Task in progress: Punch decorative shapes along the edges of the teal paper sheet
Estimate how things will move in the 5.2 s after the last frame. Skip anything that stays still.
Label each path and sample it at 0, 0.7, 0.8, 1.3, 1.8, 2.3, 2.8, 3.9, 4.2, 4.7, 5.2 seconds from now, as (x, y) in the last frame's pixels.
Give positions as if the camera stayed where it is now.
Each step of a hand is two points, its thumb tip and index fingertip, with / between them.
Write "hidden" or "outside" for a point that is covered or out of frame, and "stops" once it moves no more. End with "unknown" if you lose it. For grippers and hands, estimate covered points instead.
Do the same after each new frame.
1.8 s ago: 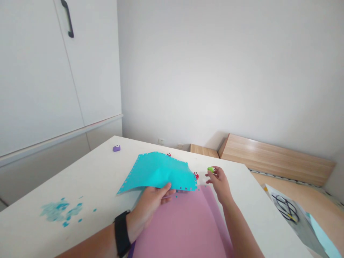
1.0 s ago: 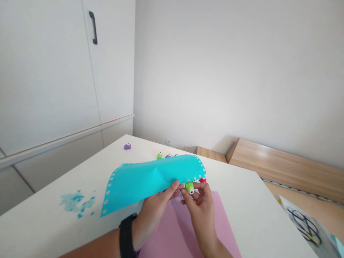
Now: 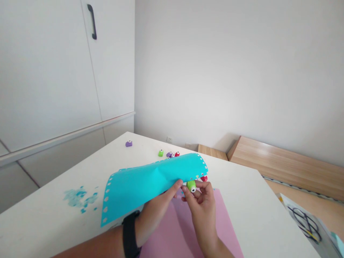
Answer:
teal paper sheet: (153, 181) (154, 182) (154, 182) (157, 178) (159, 177) (160, 177) (165, 174) stops
left hand: (180, 180)/(178, 185) (182, 182)/(178, 171) (182, 181)/(180, 174) (183, 180)/(180, 188) (181, 181)/(177, 191) (182, 181)/(180, 189) (183, 182)/(177, 190) stops
right hand: (187, 189)/(195, 188) (185, 190)/(193, 187) (186, 190)/(192, 185) (191, 186)/(193, 182) (189, 186)/(188, 185) (187, 190)/(186, 182) (189, 189)/(186, 183) (190, 188)/(190, 178) (190, 187)/(190, 180) stops

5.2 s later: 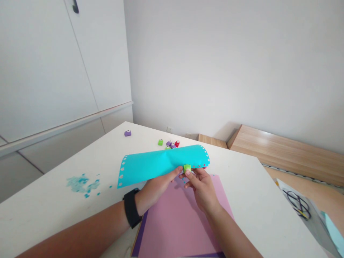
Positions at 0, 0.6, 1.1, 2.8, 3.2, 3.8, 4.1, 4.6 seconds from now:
teal paper sheet: (162, 163) (159, 159) (157, 159) hidden (170, 200) stops
green craft punch: (187, 168) (217, 163) (217, 166) (183, 157) (182, 157) hidden hidden hidden
bunch of colorful craft punches: (170, 145) (170, 145) (170, 145) (170, 145) (170, 145) (169, 152) (166, 150) (166, 149)
left hand: (180, 167)/(176, 175) (175, 161)/(169, 178) (174, 160)/(169, 177) unknown
right hand: (188, 172)/(187, 169) (216, 162)/(217, 162) (220, 165)/(222, 161) (184, 158)/(185, 153) (175, 174)/(184, 148) (170, 166)/(178, 145) (163, 164)/(171, 140) (162, 162)/(168, 140)

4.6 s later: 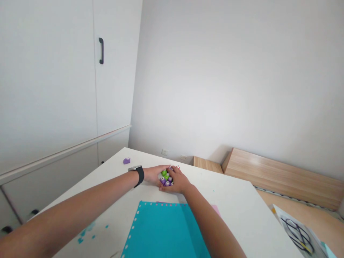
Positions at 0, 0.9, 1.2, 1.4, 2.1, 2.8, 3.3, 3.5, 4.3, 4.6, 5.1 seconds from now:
teal paper sheet: (164, 234) (164, 234) (164, 234) (164, 234) (164, 234) (164, 234) (169, 246) outside outside stops
bunch of colorful craft punches: (167, 178) (205, 190) (232, 203) (241, 210) (259, 233) stops
stack of colored paper with pink top sheet: (215, 210) (215, 210) (215, 210) (215, 210) (215, 210) (215, 210) (215, 210) (215, 210) (215, 210) (205, 233) (216, 245)
left hand: (162, 189)/(173, 167) (200, 201)/(208, 180) (227, 214)/(237, 194) unknown
right hand: (162, 192)/(168, 168) (201, 202)/(202, 180) (228, 214)/(229, 192) (237, 220)/(237, 198) (260, 223)/(259, 208) (258, 214)/(258, 215) (260, 213)/(265, 218) (251, 198)/(250, 198) (219, 235)/(215, 222) (222, 247)/(217, 233) outside/(223, 246)

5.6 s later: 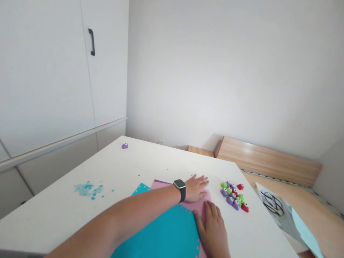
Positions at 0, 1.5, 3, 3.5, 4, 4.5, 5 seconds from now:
stack of colored paper with pink top sheet: (192, 205) (194, 210) (180, 214) (180, 217) (180, 218) (181, 219) (178, 231)
left hand: (207, 193)/(210, 182) (181, 209)/(181, 194) (180, 197)/(187, 199) (192, 199)/(200, 201) (195, 213)/(197, 200) (195, 215)/(198, 203) unknown
right hand: (198, 213)/(204, 202) (204, 227)/(212, 211) (204, 232)/(203, 215) (205, 233)/(203, 217) (205, 232)/(205, 217) (207, 232)/(205, 216) (208, 231)/(204, 219)

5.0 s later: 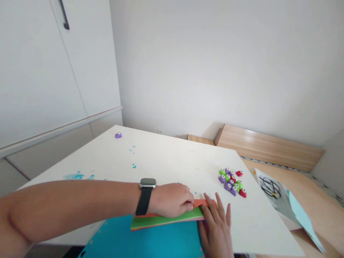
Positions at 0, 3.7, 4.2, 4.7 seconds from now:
teal paper sheet: (146, 240) (146, 240) (153, 189) (152, 175)
stack of colored paper with pink top sheet: (173, 216) (169, 163) (165, 182) (165, 182)
right hand: (202, 217)/(199, 205) (187, 171)/(186, 164) (182, 156)/(187, 148) (187, 159)/(189, 163)

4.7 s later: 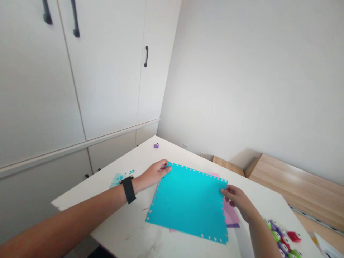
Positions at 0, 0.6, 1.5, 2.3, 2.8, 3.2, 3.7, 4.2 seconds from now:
teal paper sheet: (190, 200) (195, 183) (191, 183) (187, 161) (188, 162) stops
purple craft punch: hidden hidden (280, 250) (220, 186) (209, 184) stops
left hand: (172, 168)/(170, 171) (177, 178)/(177, 169) (176, 179)/(176, 169) (171, 166)/(171, 163) (172, 168)/(172, 164) stops
right hand: (223, 190)/(223, 194) (237, 182)/(236, 182) (274, 236)/(276, 234) (219, 186)/(224, 189) (214, 185)/(215, 186) (214, 186)/(212, 183) stops

